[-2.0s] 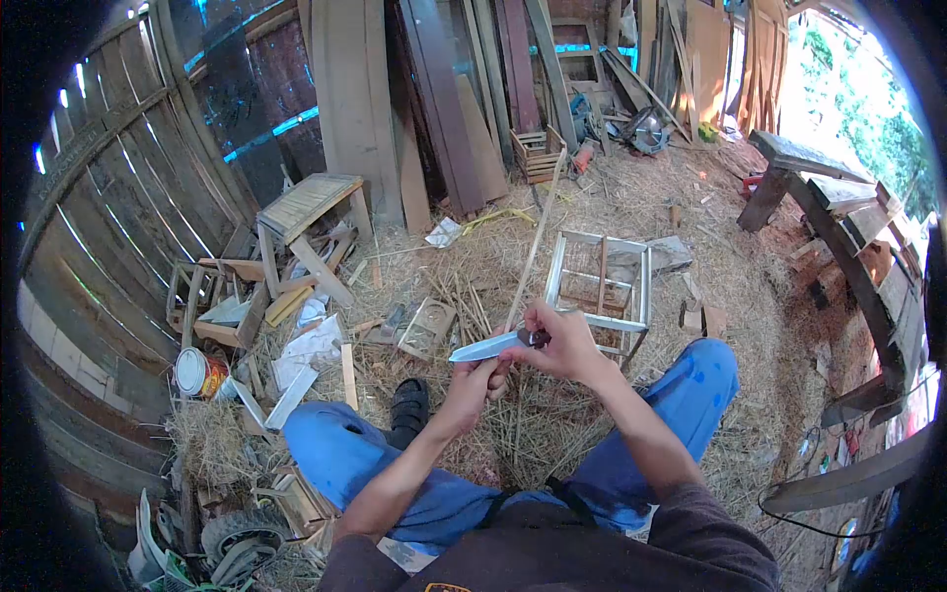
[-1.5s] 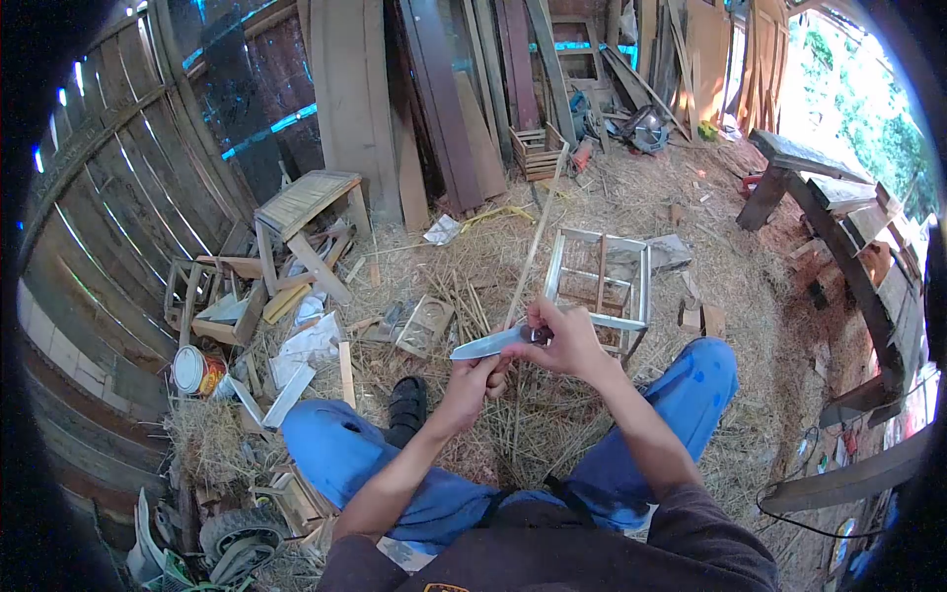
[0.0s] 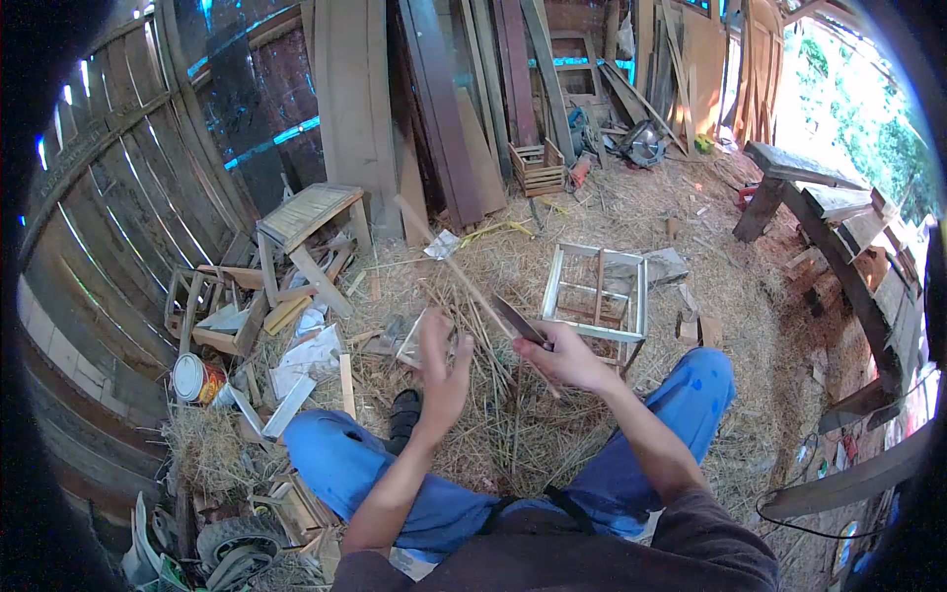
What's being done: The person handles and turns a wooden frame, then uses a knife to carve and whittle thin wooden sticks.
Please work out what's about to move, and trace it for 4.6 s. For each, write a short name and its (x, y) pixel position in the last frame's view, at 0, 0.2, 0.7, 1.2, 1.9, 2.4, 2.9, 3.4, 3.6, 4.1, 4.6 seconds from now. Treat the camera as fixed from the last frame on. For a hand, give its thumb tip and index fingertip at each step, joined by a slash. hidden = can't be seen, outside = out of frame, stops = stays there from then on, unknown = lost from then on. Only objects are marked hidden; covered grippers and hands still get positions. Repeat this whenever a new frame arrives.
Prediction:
knife with dark handle: (521, 323) (515, 318) (531, 304) (492, 350) (488, 359) (494, 360) (503, 353) (503, 352) (504, 354) (497, 363) (498, 364)
long thin wooden stick: (476, 293) (488, 266) (529, 253) (534, 257) (535, 254) (534, 247) (519, 244) (505, 243) (504, 245) (525, 251) (522, 251)
left hand: (462, 338)/(444, 314) (507, 353)/(507, 342) (515, 357)/(527, 359) (496, 357)/(505, 360) (497, 361)/(504, 352) (497, 364)/(504, 350) (495, 361)/(505, 362) (498, 362)/(506, 366) (498, 364)/(503, 368) (506, 367)/(513, 367) (507, 371)/(512, 377)
right hand: (515, 346)/(521, 350) (511, 342)/(512, 344) (518, 320)/(521, 326) (508, 359)/(513, 345) (501, 367)/(516, 345) (503, 371)/(528, 336) (511, 362)/(541, 331) (512, 363)/(538, 330) (511, 366)/(534, 335) (503, 374)/(530, 344) (506, 375)/(535, 340)

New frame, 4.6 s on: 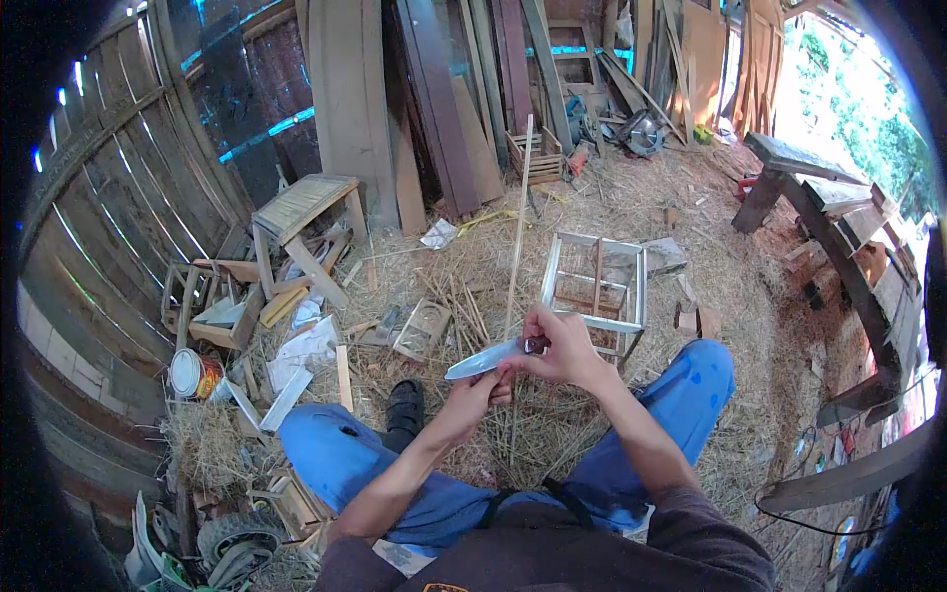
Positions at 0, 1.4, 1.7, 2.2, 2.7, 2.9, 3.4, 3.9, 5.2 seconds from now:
knife with dark handle: (496, 355) (492, 359) (497, 356) (516, 319) (502, 329) (493, 338) (501, 327) (543, 294) (516, 311)
long thin wooden stick: (519, 240) (519, 240) (517, 245) (481, 258) (496, 250) (516, 250) (517, 246) (509, 266) (511, 314)
left hand: (504, 362)/(510, 369) (501, 361)/(511, 356) (501, 362)/(510, 371) (488, 364)/(497, 374) (482, 344)/(485, 341) (492, 347)/(497, 359) (495, 346)/(503, 348) (483, 360)/(493, 362) (493, 346)/(498, 337)
right hand: (504, 366)/(533, 331) (504, 370)/(528, 338) (507, 365)/(532, 327) (521, 333)/(557, 315) (512, 340)/(537, 317) (506, 346)/(526, 327) (513, 340)/(535, 316) (549, 309)/(582, 299) (528, 324)/(558, 310)

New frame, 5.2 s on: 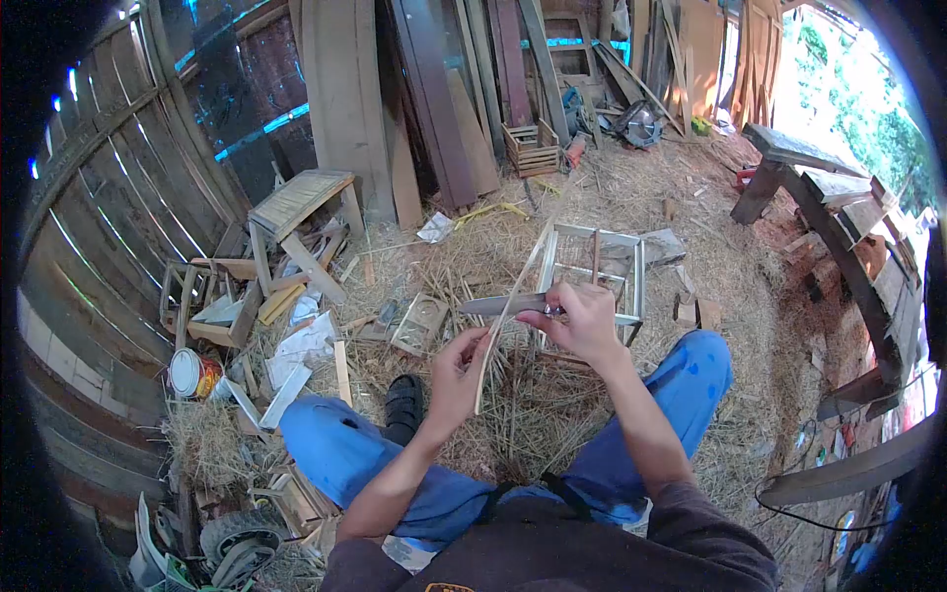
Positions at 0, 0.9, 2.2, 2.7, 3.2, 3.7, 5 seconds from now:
knife with dark handle: (511, 305) (497, 316) (551, 289) (553, 290) (551, 291) (477, 332) (497, 334)
long thin wooden stick: (506, 308) (491, 345) (521, 305) (535, 298) (532, 287) (528, 232) (525, 217)
left hand: (488, 341)/(493, 331) (486, 325)/(500, 328) (504, 339)/(514, 335) (499, 349)/(509, 343) (498, 344)/(508, 340) (488, 342)/(494, 345) (489, 342)/(501, 343)
right hand: (523, 318)/(553, 303) (507, 330)/(533, 310) (529, 285)/(532, 284) (534, 293)/(536, 291) (535, 290)/(540, 281) (495, 339)/(507, 331) (501, 343)/(515, 304)

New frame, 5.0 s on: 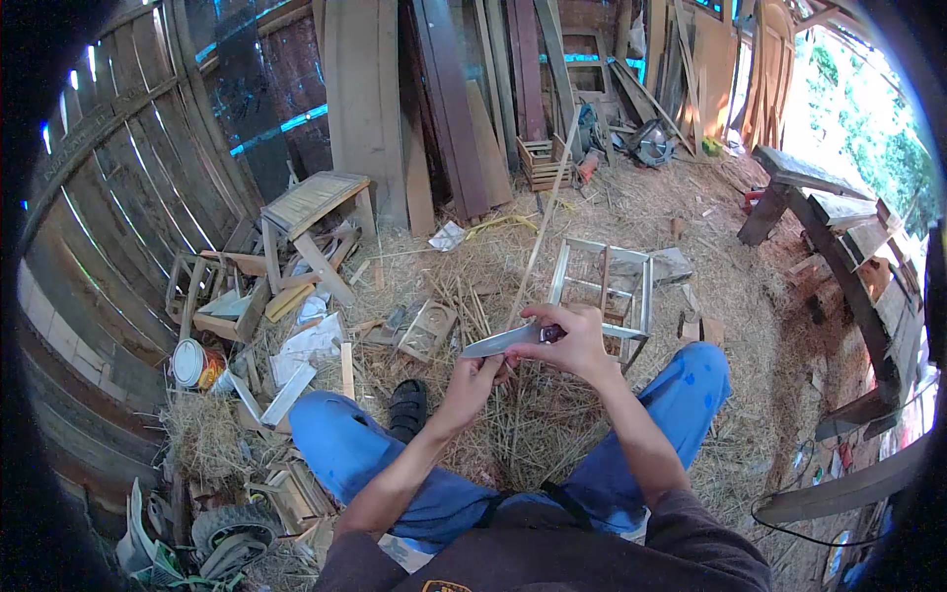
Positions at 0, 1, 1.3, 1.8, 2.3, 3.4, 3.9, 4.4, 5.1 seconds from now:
knife with dark handle: (511, 340) (523, 319) (494, 328) (508, 320) (537, 297) (522, 318) (514, 335) (528, 310) (541, 302)
long thin wooden stick: (543, 229) (505, 261) (515, 255) (528, 255) (514, 284) (501, 340) (515, 344) (490, 368) (475, 396)
left hand: (502, 348)/(514, 350) (492, 342)/(504, 337) (492, 335)/(502, 343) (503, 340)/(512, 345) (495, 339)/(507, 330) (493, 346)/(507, 353) (510, 351)/(520, 362) (493, 348)/(507, 341) (504, 351)/(517, 342)
right hand: (514, 350)/(530, 313) (524, 331)/(546, 312) (510, 342)/(517, 317) (528, 331)/(531, 306) (547, 309)/(557, 288) (532, 333)/(542, 306) (530, 347)/(540, 323) (537, 323)/(550, 304) (553, 312)/(565, 292)

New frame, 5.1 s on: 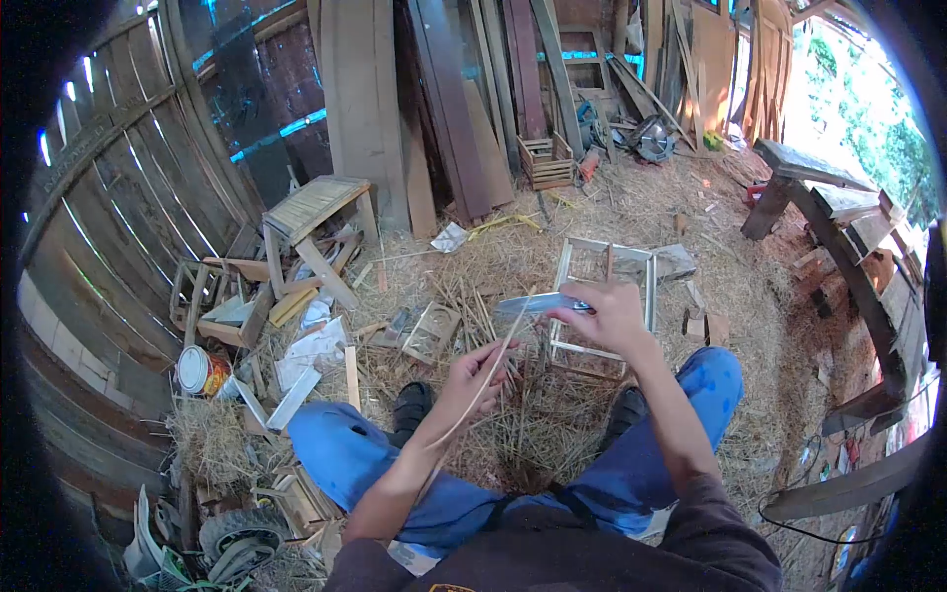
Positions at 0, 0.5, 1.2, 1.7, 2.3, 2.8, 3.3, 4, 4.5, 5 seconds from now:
knife with dark handle: (542, 303) (601, 239) (547, 325) (543, 326) (508, 332) (500, 338) (495, 351) (605, 232) (498, 354) (494, 354)
long thin wooden stick: (476, 400) (472, 362) (514, 335) (540, 289) (523, 243) (536, 240) (534, 247) (575, 333) (528, 260) (532, 255)
left hand: (505, 354)/(519, 344) (486, 353)/(495, 340) (518, 351)/(520, 337) (508, 354)/(517, 348) (495, 344)/(508, 348) (503, 346)/(509, 355) (503, 351)/(510, 354) (542, 401)/(543, 416) (503, 355)/(508, 366) (501, 357)/(511, 363)
right hand: (554, 314)/(566, 293) (607, 259)/(622, 248) (528, 325)/(537, 329) (521, 331)/(528, 329) (528, 344)/(526, 319) (522, 350)/(516, 322) (516, 361)/(513, 335) (623, 260)/(622, 254) (517, 363)/(521, 346) (511, 364)/(526, 348)

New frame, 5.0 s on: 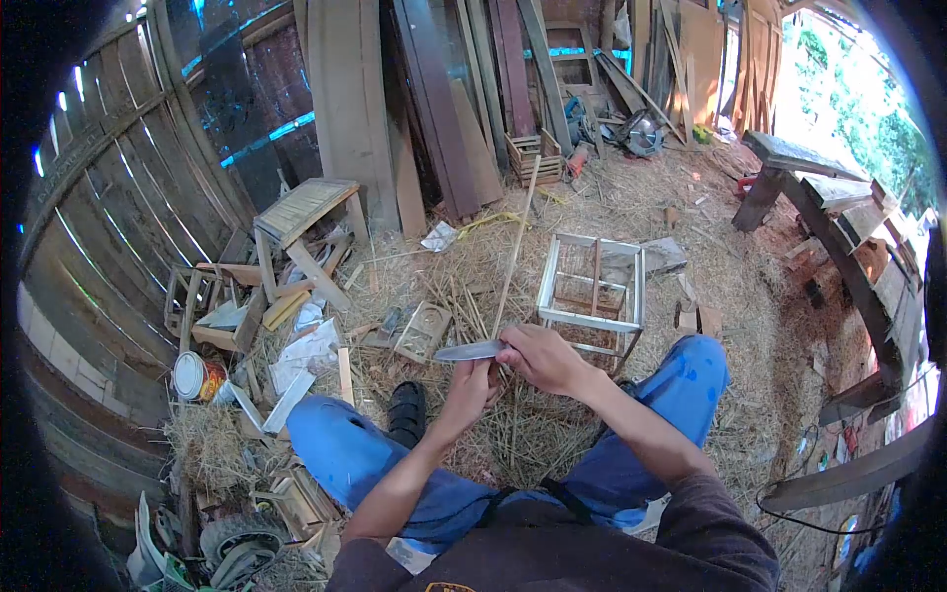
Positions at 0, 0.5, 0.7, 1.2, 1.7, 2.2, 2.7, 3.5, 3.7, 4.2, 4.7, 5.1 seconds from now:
knife with dark handle: (481, 351) (483, 359) (498, 339) (505, 340) (508, 346) (528, 296) (500, 313) (505, 318) (559, 266) (481, 346) (484, 349) (478, 359)
long thin wooden stick: (516, 252) (517, 254) (496, 246) (498, 269) (530, 248) (512, 264) (480, 281) (512, 297) (521, 305) (502, 282) (516, 268) (516, 273)
left hand: (489, 354)/(498, 360) (493, 362)/(498, 371) (482, 351)/(487, 367) (488, 349)/(497, 362) (509, 352)/(513, 369) (494, 361)/(507, 372) (478, 339)/(491, 342) (500, 359)/(508, 366) (500, 374)/(506, 387) (491, 357)/(499, 365) stops
right hand: (497, 360)/(512, 345) (497, 365)/(512, 343) (513, 349)/(530, 328) (517, 353)/(533, 338) (524, 357)/(539, 334) (538, 310)/(562, 298) (513, 327)/(535, 313) (526, 324)/(544, 307) (566, 286)/(586, 278) (499, 359)/(521, 344) (502, 360)/(522, 347) (499, 369)/(513, 359)

